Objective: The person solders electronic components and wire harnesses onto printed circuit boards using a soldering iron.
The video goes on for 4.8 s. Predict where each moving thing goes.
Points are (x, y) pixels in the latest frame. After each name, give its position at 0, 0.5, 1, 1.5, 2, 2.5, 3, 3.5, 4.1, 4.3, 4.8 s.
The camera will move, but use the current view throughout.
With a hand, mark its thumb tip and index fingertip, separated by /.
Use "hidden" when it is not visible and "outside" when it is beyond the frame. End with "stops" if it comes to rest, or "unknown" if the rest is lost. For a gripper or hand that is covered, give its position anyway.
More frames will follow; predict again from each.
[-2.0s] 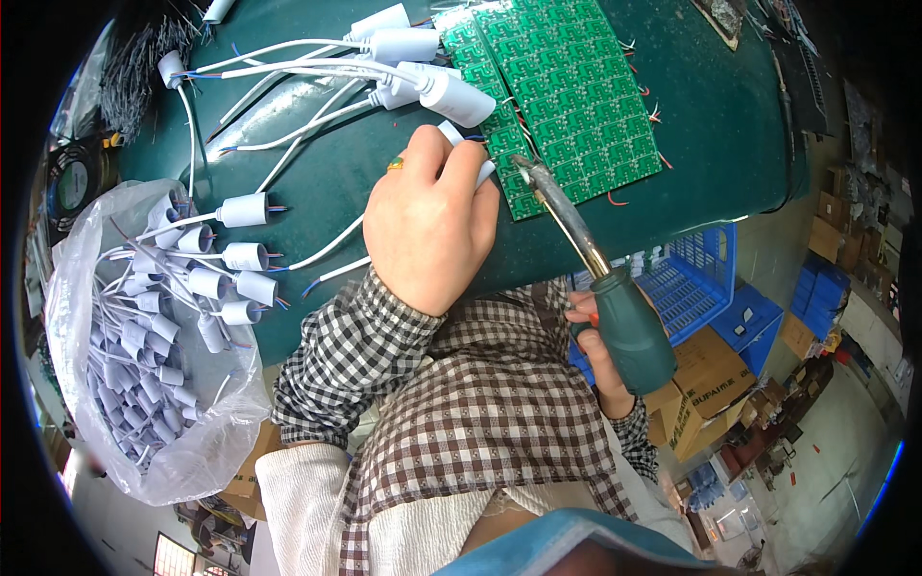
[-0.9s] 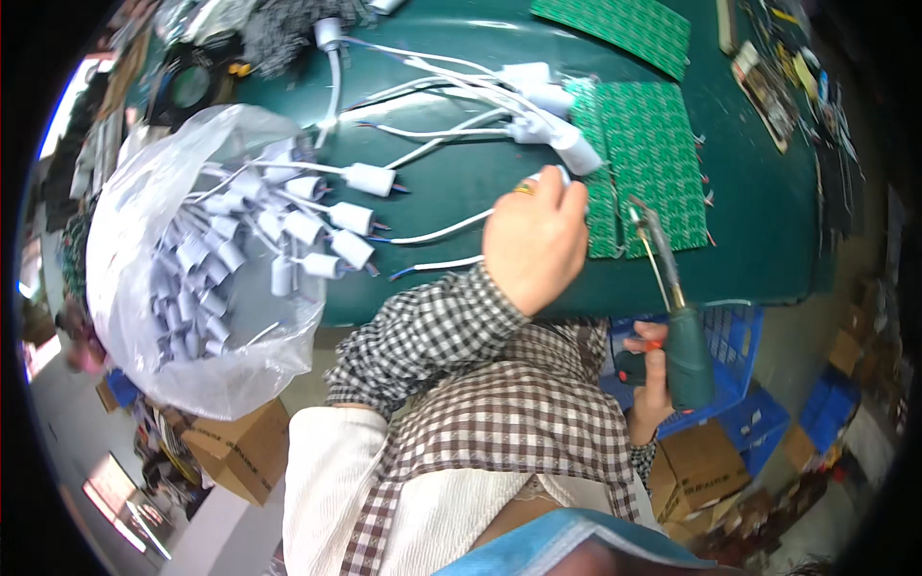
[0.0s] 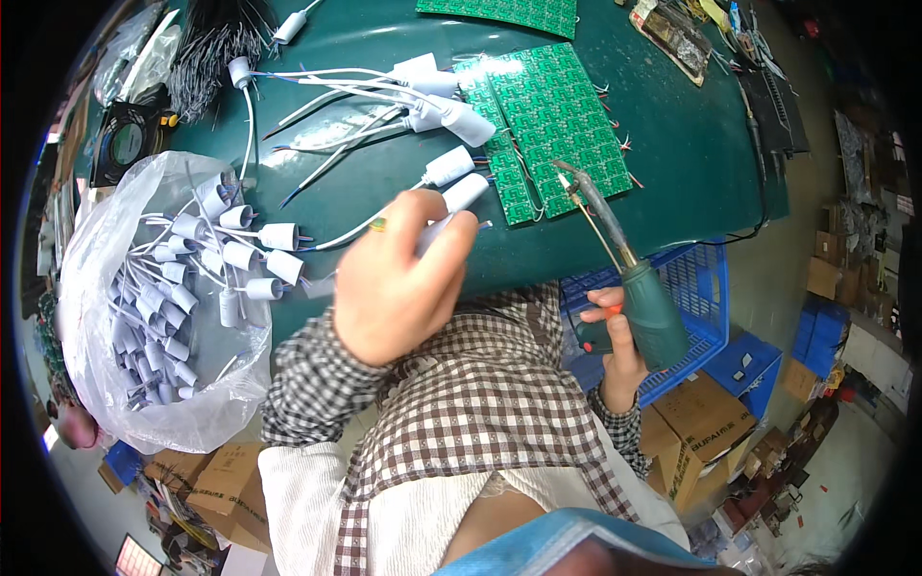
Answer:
green-handled soldering gun: (644, 291) (641, 284) (645, 284) (646, 291) (644, 294) (643, 292) (639, 293) (627, 306) (611, 323) (607, 323) (603, 321)
white lamp socket with cable: (435, 235) (404, 193) (380, 161) (479, 223) (481, 221) hidden hidden hidden hidden hidden hidden
white lamp socket with cable: (464, 192) (468, 176) (481, 168) stops
left hand: (442, 250)/(458, 214) (407, 182)/(426, 166) (382, 175)/(393, 121) (483, 230)/(484, 207) (489, 227)/(487, 207) (484, 229)/(485, 215) (487, 206)/(484, 201) stops
right hand: (608, 316)/(604, 292) (611, 307)/(599, 283) (618, 309)/(606, 284) (615, 319)/(605, 291) (612, 322)/(604, 292) (610, 322)/(605, 287) (605, 324)/(599, 289) (598, 335)/(590, 304) (558, 350)/(586, 304) stops

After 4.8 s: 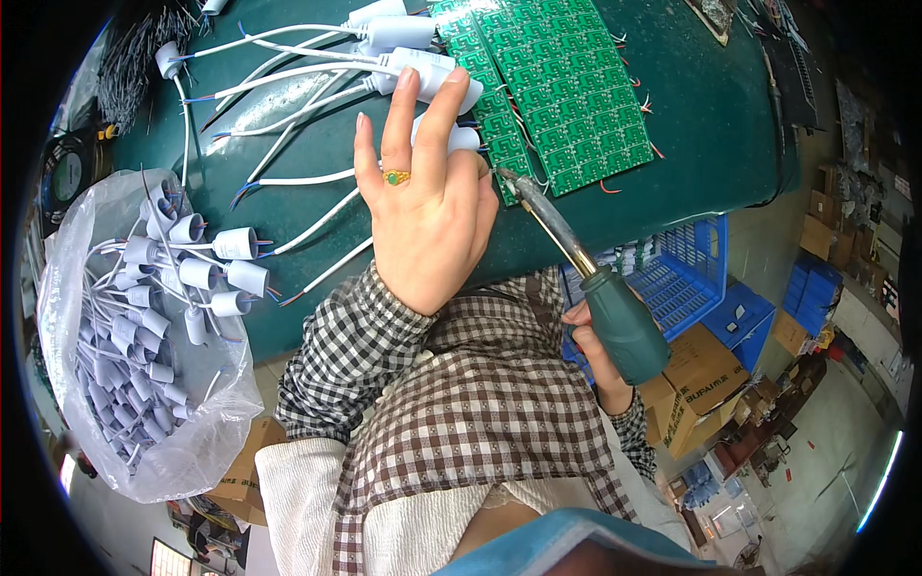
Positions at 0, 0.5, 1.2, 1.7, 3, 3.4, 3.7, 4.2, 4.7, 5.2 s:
green-handled soldering gun: (609, 300) (605, 300) (614, 300) (614, 295) (609, 295) (607, 296) (616, 298) (623, 296) (635, 291) (654, 274)
right hand: (554, 331)/(585, 279) (548, 334)/(584, 281) (555, 332)/(593, 275) (556, 330)/(593, 274) (550, 328)/(582, 277) (549, 328)/(581, 278) (554, 330)/(589, 275) (578, 327)/(583, 290) (598, 318)/(592, 285) (626, 303)/(617, 271)

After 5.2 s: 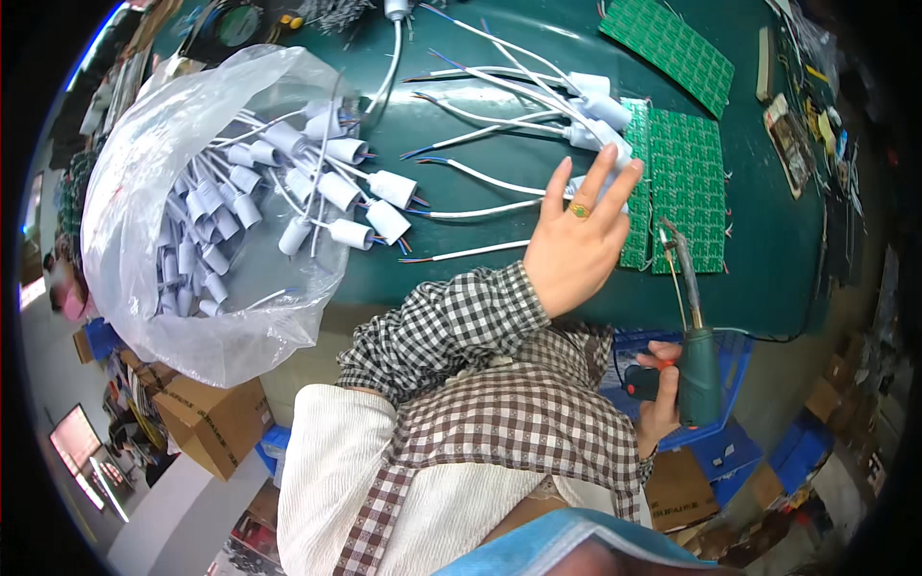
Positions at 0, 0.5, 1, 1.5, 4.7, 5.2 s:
green-handled soldering gun: (697, 353) (706, 351) (705, 361) (698, 375) (654, 380) (655, 378)
left hand: (610, 240)/(609, 229) (395, 200)/(406, 172) (496, 177)/(529, 158) (588, 249)/(588, 247) unknown
right hand: (671, 369)/(669, 345) (682, 360)/(674, 341) (676, 374)/(669, 352) (666, 386)/(665, 358) (602, 390)/(641, 357) (607, 388)/(642, 356)

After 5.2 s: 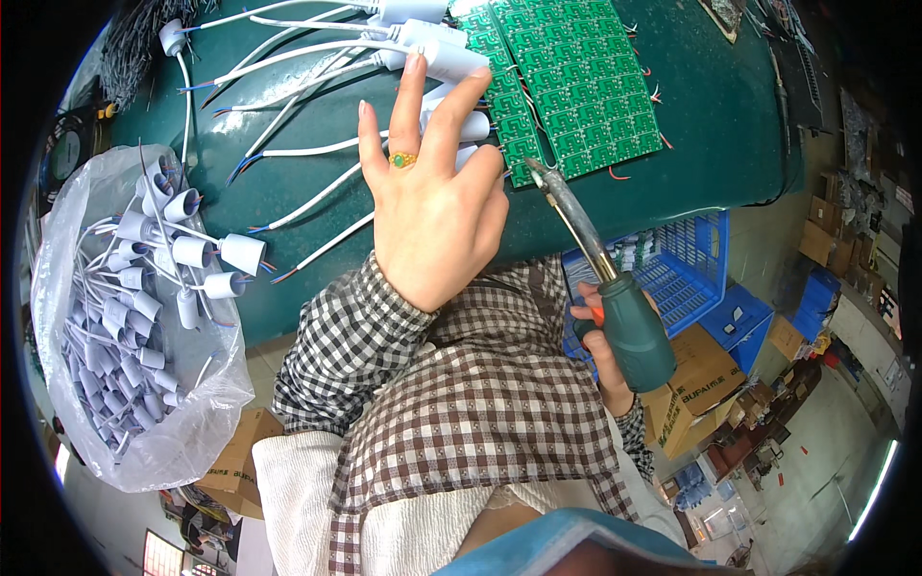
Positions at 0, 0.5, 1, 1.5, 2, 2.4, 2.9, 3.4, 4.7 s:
green-handled soldering gun: (624, 304) (624, 303) (624, 303) (620, 304) (617, 301) (620, 304) (631, 304) (632, 301) (747, 235)
right hand: (566, 333)/(601, 278) (567, 334)/(602, 277) (569, 334)/(604, 278) (562, 337)/(596, 282) (563, 332)/(594, 280) (557, 335)/(593, 283) (569, 332)/(603, 280) (578, 331)/(605, 281) (751, 245)/(735, 206)

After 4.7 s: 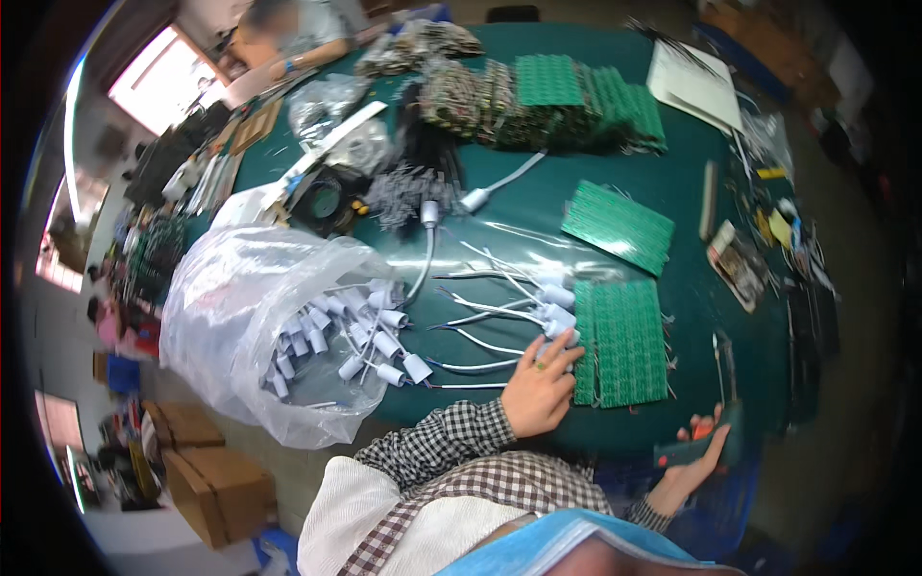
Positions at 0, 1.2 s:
green-handled soldering gun: (725, 422) (779, 391)
left hand: (563, 398)/(562, 390) (525, 330)/(515, 308)
right hand: (725, 425)/(717, 406) (785, 389)/(764, 393)

